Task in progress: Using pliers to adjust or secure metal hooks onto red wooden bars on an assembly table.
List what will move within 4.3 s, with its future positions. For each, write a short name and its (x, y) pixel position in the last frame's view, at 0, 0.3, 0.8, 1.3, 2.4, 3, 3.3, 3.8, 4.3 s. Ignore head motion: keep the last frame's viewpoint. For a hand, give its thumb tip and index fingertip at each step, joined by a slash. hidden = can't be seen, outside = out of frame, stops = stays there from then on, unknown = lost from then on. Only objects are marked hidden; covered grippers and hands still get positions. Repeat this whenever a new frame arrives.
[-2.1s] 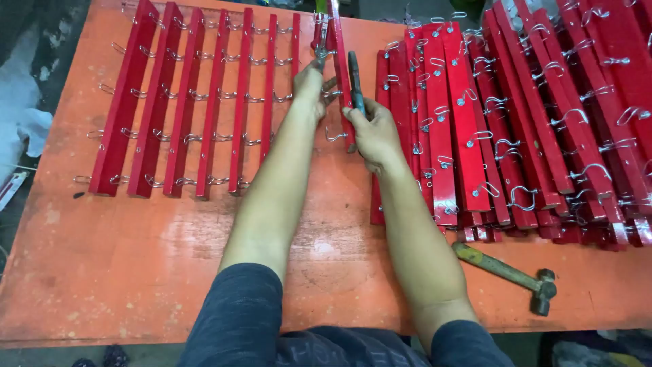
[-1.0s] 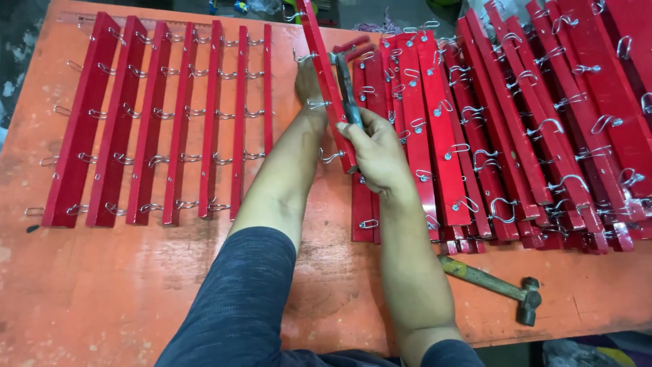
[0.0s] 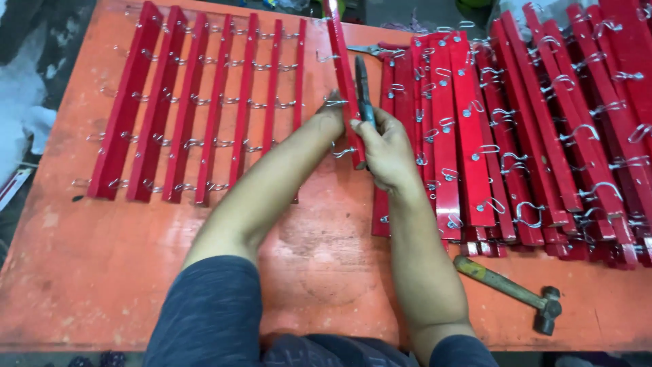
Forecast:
teal-handled combination pliers: (365, 98) (355, 118) (332, 146) (329, 147) (500, 181) (608, 192) (577, 193) (597, 197) (590, 196)
red wooden bar with metal hooks: (345, 80) (338, 89) (326, 109) (324, 109) (331, 102) stops
red wooden bar with metal hooks: (530, 122) (530, 122) (530, 122) (530, 122) (530, 122) (528, 125) (548, 122) (532, 127) (479, 136)
left hand: (347, 114)/(346, 106) (319, 137)/(320, 122) (301, 145)/(299, 123) (300, 143)/(299, 121) (463, 129)/(465, 123) (547, 101)/(512, 106) (554, 104)/(518, 108) (538, 71)/(508, 81) (492, 68)/(471, 98)
right hand: (356, 119)/(357, 111) (342, 139)/(345, 133) (321, 166)/(331, 155) (318, 166)/(328, 154) (493, 202)/(505, 193) (597, 212)/(631, 211) (580, 221)/(608, 214) (585, 209)/(595, 216) (574, 200)/(540, 188)

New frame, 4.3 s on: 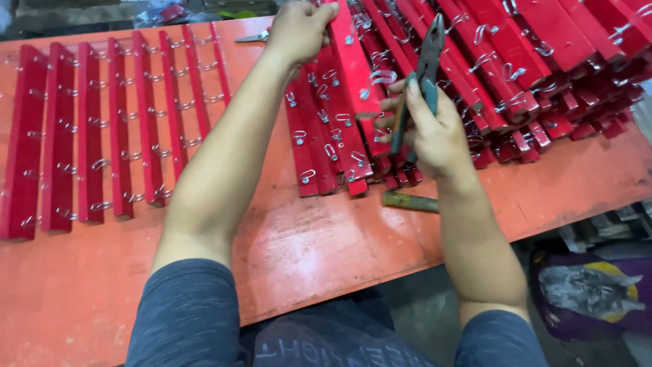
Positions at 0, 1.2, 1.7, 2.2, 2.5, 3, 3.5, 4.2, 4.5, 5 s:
teal-handled combination pliers: (424, 80) (240, 119) (229, 139) (216, 167) (217, 169) (204, 149) (192, 149) (196, 137) (195, 147) (189, 181)
red wooden bar with metal hooks: (354, 71) (233, 154) (225, 164) (215, 203) (210, 218) (199, 237) stops
left hand: (334, 6)/(328, 37) (210, 160)/(221, 163) (88, 64)/(125, 48) (84, 57)/(155, 83) (106, 79)/(145, 102) (98, 117)/(124, 135) (106, 131)/(119, 141) (120, 127)/(128, 134) (116, 128)/(122, 133) (116, 128)/(123, 137)
right hand: (410, 86)/(392, 88) (214, 121)/(223, 133) (213, 161)/(224, 161) (204, 195)/(211, 193) (211, 197)/(210, 187) (207, 145)/(212, 160) (192, 143)/(211, 158) (198, 135)/(217, 150) (181, 133)/(221, 159) (189, 157)/(203, 198)

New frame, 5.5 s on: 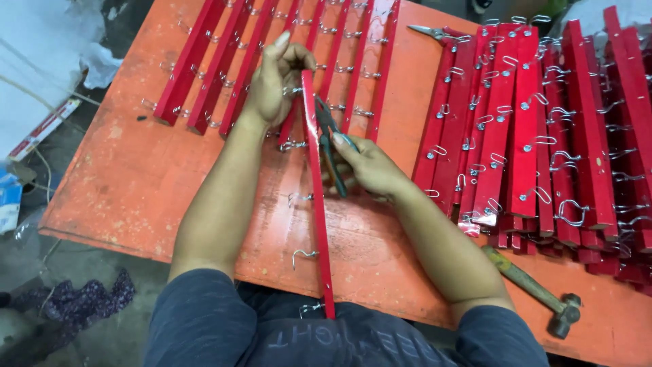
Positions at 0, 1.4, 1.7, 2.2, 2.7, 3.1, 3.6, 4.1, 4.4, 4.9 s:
teal-handled combination pliers: (332, 139) (336, 134) (357, 148) (360, 164) (365, 160) (367, 155) (338, 183) (334, 187) (340, 176) (345, 116)
red wooden bar with metal hooks: (318, 192) (317, 188) (310, 191) (311, 196) (314, 194) (314, 191) (309, 192) (312, 191) (309, 185) (322, 131)
left hand: (281, 38)/(312, 66) (299, 93)/(316, 96) (305, 111)/(314, 93) (307, 118)/(318, 97) (318, 124)/(327, 95) (318, 123)/(326, 95) (306, 117)/(308, 96) (301, 104)/(312, 94) (281, 78)/(305, 88) (265, 13)/(311, 34)
right hand: (335, 137)/(323, 154) (317, 159)/(324, 147) (358, 146)/(352, 160) (368, 163)/(356, 167) (370, 157)/(361, 168) (370, 156)/(364, 167) (343, 162)/(336, 202) (332, 182)/(326, 202) (335, 173)/(327, 180) (328, 134)/(331, 124)

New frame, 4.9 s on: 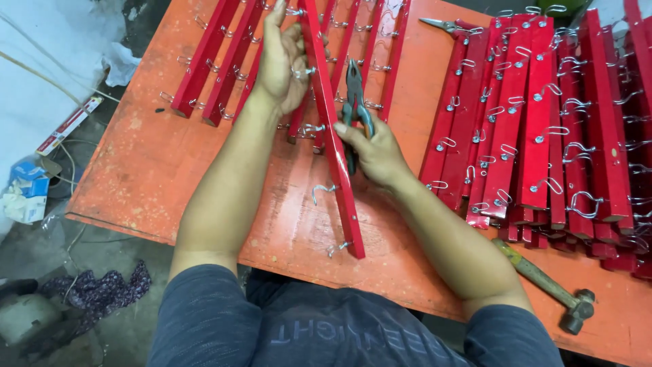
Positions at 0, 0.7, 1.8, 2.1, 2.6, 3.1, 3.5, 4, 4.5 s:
teal-handled combination pliers: (354, 108) (349, 86) (338, 93) (343, 96) (370, 131) (366, 128) (369, 125) (365, 123) (342, 155)
red wooden bar with metal hooks: (331, 122) (326, 104) (313, 103) (309, 104) (311, 110) (313, 110) (315, 110) (310, 111) (311, 114)
left hand: (277, 8)/(321, 29) (301, 64)/(295, 100) (293, 60)/(311, 76) (302, 71)/(311, 67) (320, 86)/(317, 69) (326, 90)/(319, 68) (330, 93)/(323, 69) (323, 94)/(314, 69) (322, 88)/(312, 74)
right hand: (337, 126)/(341, 116) (327, 102)/(337, 104) (320, 117)/(322, 98) (330, 115)/(330, 114) (380, 123)/(373, 124) (372, 128)/(360, 132) (375, 126)/(363, 128) (366, 125)/(361, 135) (350, 133)/(348, 178)

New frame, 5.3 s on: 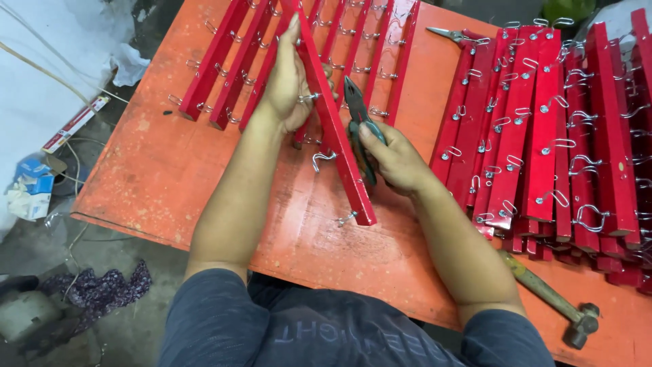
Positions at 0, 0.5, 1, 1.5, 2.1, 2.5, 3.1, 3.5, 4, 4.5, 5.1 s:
teal-handled combination pliers: (361, 122) (397, 83) (409, 71) (437, 79) (419, 78) (414, 76) (394, 78) (421, 100) (422, 113) (426, 106) (414, 92)
red wooden bar with metal hooks: (328, 110) (372, 98) (417, 93) (406, 65) (392, 65) (388, 66) (362, 79) (346, 82) (346, 83) (350, 84) (346, 73)
left hand: (294, 23)/(326, 16) (312, 52)/(315, 75) (359, 114)/(356, 74) (388, 132)/(380, 82) (352, 58)/(354, 54) (354, 79)/(387, 27) (383, 117)/(386, 57) (374, 108)/(364, 69) (372, 112)/(364, 70) (374, 113)/(366, 73) (368, 102)/(364, 56)
right hand: (361, 129)/(356, 141) (401, 92)/(369, 83) (419, 74)/(371, 75) (389, 93)/(403, 89) (368, 115)/(385, 109) (365, 121)/(373, 95) (351, 130)/(361, 79) (433, 125)/(420, 106) (439, 139)/(421, 120) (445, 131)/(430, 118) (423, 111)/(451, 125)

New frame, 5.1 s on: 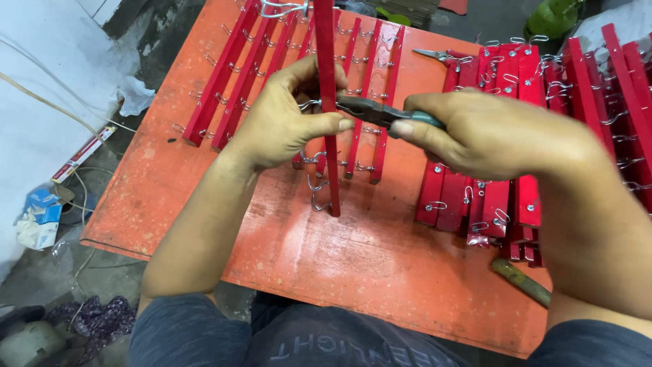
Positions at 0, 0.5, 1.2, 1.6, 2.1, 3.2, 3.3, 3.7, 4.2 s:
teal-handled combination pliers: (391, 115) (361, 143) (375, 128) (362, 131) (349, 145) (353, 161) (365, 141) (357, 113) (357, 102)
red wooden bar with metal hooks: (328, 102) (329, 96) (356, 92) (341, 97) (310, 116) (309, 192) (312, 194) stops
left hand: (350, 127)/(343, 86) (351, 114)/(344, 75) (323, 30)/outside outside outside (305, 101)/(300, 78) (307, 107)/(304, 84) (313, 112)/(312, 87) (311, 109)/(309, 94)
right hand: (400, 132)/(428, 143) (376, 131)/(366, 173) (345, 161)/(371, 157) (334, 167)/(356, 158) (327, 185)/(336, 166) (348, 173)/(351, 185) (362, 144)/(359, 159) (357, 109)/(349, 115) (356, 105)/(359, 123)

